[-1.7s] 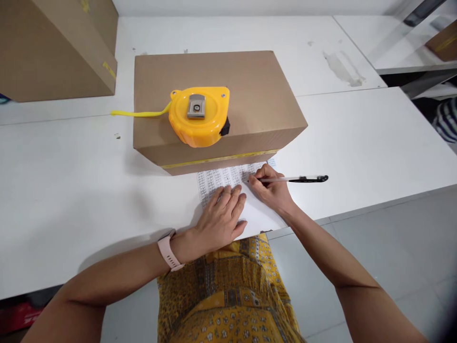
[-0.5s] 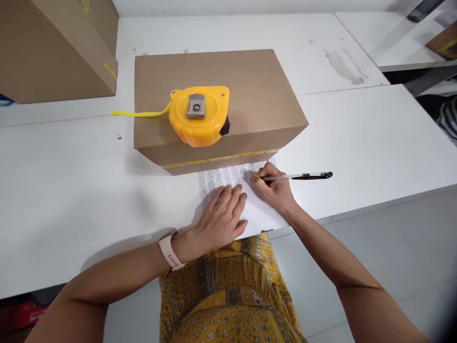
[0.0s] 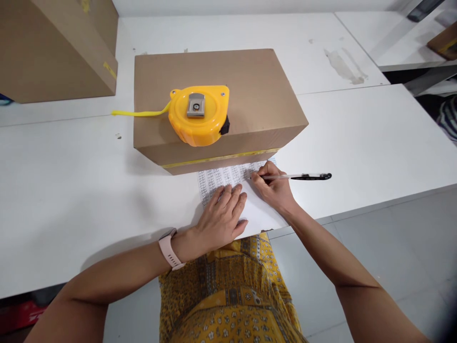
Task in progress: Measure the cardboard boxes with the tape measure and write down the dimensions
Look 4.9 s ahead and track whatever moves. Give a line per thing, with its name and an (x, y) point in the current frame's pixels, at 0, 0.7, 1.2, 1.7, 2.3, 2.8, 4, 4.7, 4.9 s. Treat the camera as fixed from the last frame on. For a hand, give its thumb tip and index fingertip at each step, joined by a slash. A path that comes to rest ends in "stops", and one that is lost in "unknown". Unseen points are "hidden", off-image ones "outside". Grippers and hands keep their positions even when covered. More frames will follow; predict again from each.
yellow tape measure: (199, 114) (199, 114) (199, 114) (199, 114) (199, 114) (199, 114) (128, 86) (86, 89) (83, 89)
black and clear pen: (291, 176) (293, 176) (293, 176) (294, 175) (304, 202) (260, 199) stops
left hand: (247, 220)/(245, 195) (247, 219)/(245, 195) (247, 220)/(244, 195) (247, 219)/(244, 195) (246, 218)/(244, 196) (218, 156)/(204, 107) (125, 84)/(139, 80) (90, 83)/(102, 90) (87, 82)/(104, 90)
right hand: (252, 175)/(260, 181) (253, 175)/(262, 180) (253, 175)/(262, 180) (254, 175)/(263, 181) (289, 171)/(284, 168) (289, 183)/(279, 165) (278, 14)/(295, 72) (274, 67)/(267, 96) (272, 69)/(261, 98)

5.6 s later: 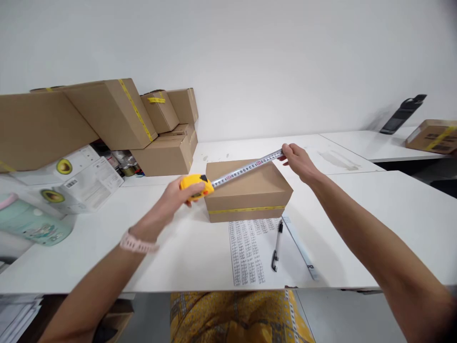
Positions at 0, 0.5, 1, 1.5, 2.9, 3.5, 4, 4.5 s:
yellow tape measure: (196, 186) (232, 210) (288, 270) (276, 266) (220, 196) (259, 251) (262, 256) (263, 262)
cardboard box with yellow tape: (248, 190) (248, 190) (248, 190) (248, 190) (240, 167) stops
left hand: (208, 185)/(204, 185) (239, 208)/(230, 199) (319, 304)/(284, 248) (299, 286)/(279, 243) (237, 205)/(223, 183) (275, 268)/(262, 236) (277, 275)/(265, 240) (278, 283)/(264, 244)
right hand: (278, 145)/(280, 157) (235, 152)/(239, 161) (239, 158)/(247, 162) (240, 158)/(249, 162) (261, 140)/(257, 147) (257, 144)/(245, 134) (252, 144)/(241, 142) (253, 143)/(245, 138)

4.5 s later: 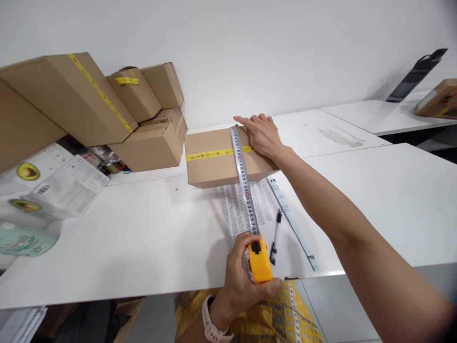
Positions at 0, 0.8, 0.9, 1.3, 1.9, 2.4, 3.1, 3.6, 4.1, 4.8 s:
yellow tape measure: (260, 260) outside outside (264, 311) (234, 241) (230, 237) stops
black and clear pen: (276, 237) (276, 237) (276, 237) (276, 237) (277, 238) (327, 241) (304, 219) (309, 219) stops
cardboard box with yellow tape: (228, 156) (229, 179) stops
left hand: (276, 281)/(260, 242) outside/(284, 321) outside/(289, 329) outside/(259, 285) (234, 251)/(237, 230) (288, 289)/(282, 246) (296, 282)/(285, 238) stops
right hand: (243, 126)/(234, 121) (321, 145)/(297, 134) (317, 145)/(302, 136) (281, 247)/(278, 233) (276, 224)/(279, 219) (318, 228)/(323, 224) (267, 214)/(277, 218) (273, 214)/(284, 223) stops

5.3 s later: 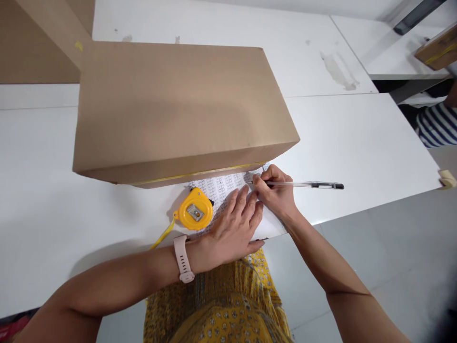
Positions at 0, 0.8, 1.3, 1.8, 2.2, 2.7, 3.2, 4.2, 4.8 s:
yellow tape measure: (195, 211) (195, 211) (195, 211) (195, 211) (195, 211) (195, 211) (195, 211) (189, 205) (203, 234)
black and clear pen: (300, 184) (300, 182) (300, 183) (302, 183) (301, 183) (302, 182) (303, 182) (262, 179) (262, 179)
right hand: (254, 176)/(265, 186) (255, 175)/(266, 184) (254, 176)/(266, 185) (255, 176)/(267, 185) (255, 176)/(267, 185) (257, 176)/(268, 184) (257, 175)/(269, 184) (305, 175)/(305, 148) (235, 236)/(215, 219)

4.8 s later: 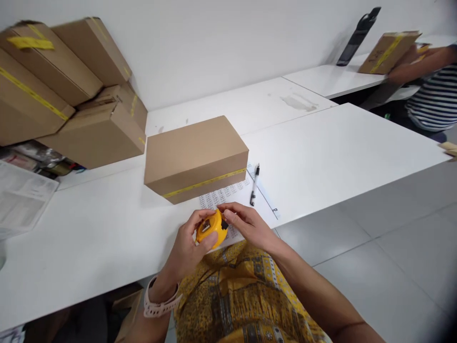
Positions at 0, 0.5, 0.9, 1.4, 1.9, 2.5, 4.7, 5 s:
yellow tape measure: (212, 230) (136, 184) (122, 162) (135, 161) (133, 162) (230, 220) (257, 278) (172, 235)
left hand: (217, 230)/(214, 215) (114, 180)/(133, 172) (110, 151)/(123, 158) (120, 149)/(133, 158) (115, 150)/(130, 157) (211, 228)/(226, 209) (262, 326)/(254, 271) (166, 249)/(149, 220)
right hand: (222, 211)/(214, 209) (242, 130)/(248, 129) (232, 128)/(234, 125) (226, 131)/(227, 133) (227, 130)/(231, 137) (192, 119)/(196, 124) (246, 206)/(230, 228) (258, 175)/(249, 176)

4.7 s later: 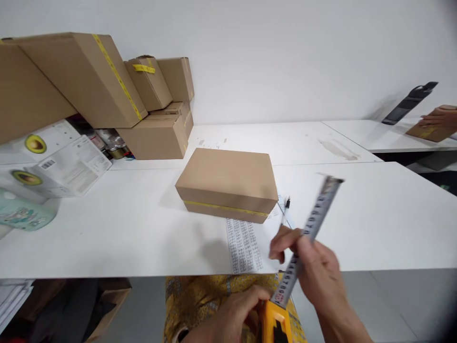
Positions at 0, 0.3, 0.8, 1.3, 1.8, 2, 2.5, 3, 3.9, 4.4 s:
yellow tape measure: (276, 324) (193, 241) (173, 198) (232, 250) (246, 248) (247, 251) (251, 259) (251, 253) (252, 254) (262, 286)
cardboard box with yellow tape: (228, 183) (228, 183) (238, 190) (243, 168) (244, 170) (244, 170) (243, 168) (244, 171) (242, 172) (233, 187)
left hand: outside/(280, 313) (201, 252)/(188, 219) (176, 200)/(173, 183) (236, 271)/(239, 227) (252, 260)/(249, 231) (253, 264)/(249, 233) (259, 278)/(255, 240) (253, 265)/(252, 233) (258, 270)/(253, 234) (266, 320)/(263, 260)
right hand: (301, 238)/(277, 255) (302, 209)/(289, 207) (286, 179)/(294, 157) (280, 144)/(280, 145) (279, 146)/(278, 145) (280, 147)/(278, 146) (279, 145)/(278, 146) (280, 147)/(274, 146) (263, 155)/(252, 141) (260, 182)/(262, 166)

